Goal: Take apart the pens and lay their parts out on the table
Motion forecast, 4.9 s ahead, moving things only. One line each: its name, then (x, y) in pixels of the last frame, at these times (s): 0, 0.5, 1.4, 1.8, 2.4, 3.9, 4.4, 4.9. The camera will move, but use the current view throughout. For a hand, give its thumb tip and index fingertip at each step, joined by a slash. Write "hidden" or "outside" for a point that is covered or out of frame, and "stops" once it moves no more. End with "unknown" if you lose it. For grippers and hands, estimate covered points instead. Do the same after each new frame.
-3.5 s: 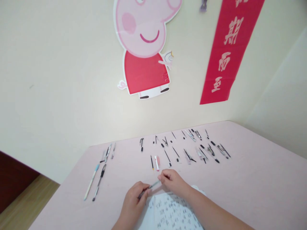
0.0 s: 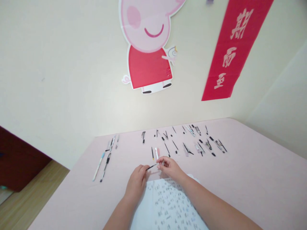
clear pen barrel: (160, 164) (160, 164) hidden hidden hidden hidden hidden (134, 166)
thin black ink refill: (151, 167) (153, 167) (133, 159) (134, 159) (133, 158) hidden hidden (141, 155)
left hand: (148, 173)/(151, 169) (146, 175)/(152, 169) (135, 164)/(134, 161) (135, 165)/(135, 161) (135, 164)/(135, 161) (136, 165)/(134, 164) (135, 165)/(134, 164) (138, 165)/(134, 162)

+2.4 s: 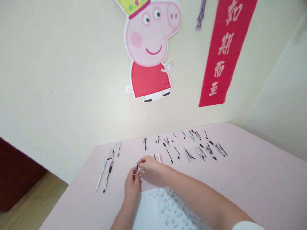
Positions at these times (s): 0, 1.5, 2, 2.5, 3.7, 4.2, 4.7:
clear pen barrel: hidden hidden hidden (138, 174) (134, 173) (140, 160) (141, 160)
thin black ink refill: (138, 165) hidden hidden (145, 162) stops
left hand: (139, 171)/(139, 168) (140, 172)/(138, 171) (140, 172)/(138, 171) (142, 172)/(138, 169) (131, 168)/(129, 166) (141, 159)/(141, 158) (142, 160)/(142, 159)
right hand: (141, 167)/(139, 167) (146, 157)/(144, 154) (137, 163)/(138, 166) (143, 167)/(143, 168) (145, 170)/(143, 169) (147, 164)/(145, 167) (146, 161)/(145, 163)

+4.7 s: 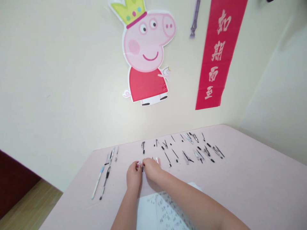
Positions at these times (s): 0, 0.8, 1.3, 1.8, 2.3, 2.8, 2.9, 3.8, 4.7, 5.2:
clear pen with black grip: (106, 181) (106, 181) (106, 181) (106, 181) (106, 181) (106, 181) (106, 181) (106, 181) (106, 181) (109, 174)
left hand: (141, 164)/(140, 163) (139, 166)/(139, 163) (142, 177)/(141, 162) (142, 176)/(144, 163) (142, 168)/(140, 162) (142, 168)/(140, 161) (142, 168)/(140, 162) (140, 168)/(140, 162) (132, 167)/(133, 164) (108, 176)/(107, 172)
right hand: (144, 165)/(143, 167) (147, 167)/(144, 168) (148, 173)/(147, 171) (149, 172)/(146, 169) (154, 169)/(151, 168) (157, 169)/(153, 163) (157, 168)/(153, 162) (147, 198)/(144, 189) (150, 203)/(150, 201) (149, 201)/(157, 203)

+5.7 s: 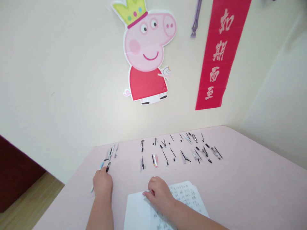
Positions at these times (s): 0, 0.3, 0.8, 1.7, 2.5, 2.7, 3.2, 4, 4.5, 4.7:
clear pen with black grip: (107, 169) (111, 167) (136, 169) (142, 182) (141, 184) (141, 184) (142, 184) (139, 180) stops
left hand: (104, 174)/(106, 168) (111, 169)/(112, 164) (139, 170)/(140, 164) (148, 180)/(151, 181) (148, 181)/(151, 181) (148, 180)/(152, 181) (149, 180)/(151, 180) (144, 178)/(146, 173) (144, 178)/(145, 177) (145, 178)/(146, 179)
right hand: (145, 195)/(152, 197) (145, 193)/(152, 195) (149, 184)/(154, 191) (152, 176)/(151, 178) (151, 177)/(151, 179) (151, 177)/(151, 179) (151, 177)/(151, 179) (155, 178)/(151, 176) (155, 181)/(152, 179) (151, 179)/(151, 176)

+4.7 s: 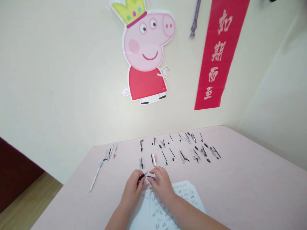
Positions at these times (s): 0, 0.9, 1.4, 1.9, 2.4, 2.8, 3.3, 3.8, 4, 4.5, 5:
thin black ink refill: hidden hidden hidden hidden hidden hidden hidden hidden hidden (153, 170) (161, 164)
left hand: (144, 177)/(144, 178) (148, 178)/(148, 181) (148, 179)/(149, 181) (148, 179)/(149, 180) (148, 179)/(151, 179) (148, 179)/(150, 177) (146, 177)/(148, 174) (149, 178)/(151, 176) (150, 179)/(152, 177) (147, 179)/(149, 176) (146, 176)/(146, 173)
right hand: (150, 179)/(150, 175) (149, 175)/(149, 177) (149, 175)/(150, 177) (150, 175)/(150, 176) (150, 175)/(150, 176) (151, 174)/(151, 174) (153, 171)/(154, 170) (150, 174)/(151, 174) (151, 172)/(152, 175) (160, 162)/(159, 164) (165, 156)/(165, 158)

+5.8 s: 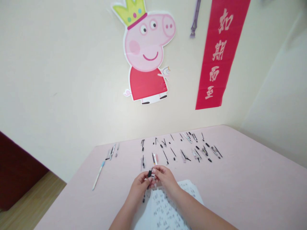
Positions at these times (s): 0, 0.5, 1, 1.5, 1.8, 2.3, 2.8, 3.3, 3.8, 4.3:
clear pen with black grip: (146, 185) (146, 187) (144, 186) (145, 185) (147, 185) (144, 183) (131, 149) (133, 144) (135, 143) (135, 147)
clear pen cap with black clip: hidden hidden (153, 176) (153, 171) (149, 175) (145, 175) hidden hidden hidden (133, 146)
left hand: (154, 177)/(153, 174) (149, 176)/(149, 176) (145, 175)/(147, 173) (146, 176)/(147, 173) (147, 174)/(148, 173) (145, 173)/(145, 170) (134, 152)/(135, 150) (133, 147)/(134, 144) (136, 148)/(135, 142) (136, 150)/(132, 143)
right hand: (153, 169)/(153, 170) (150, 179)/(146, 180) (156, 176)/(152, 178) (156, 174)/(153, 174) (152, 178)/(148, 178) (150, 180)/(146, 174) (153, 178)/(148, 173) stops

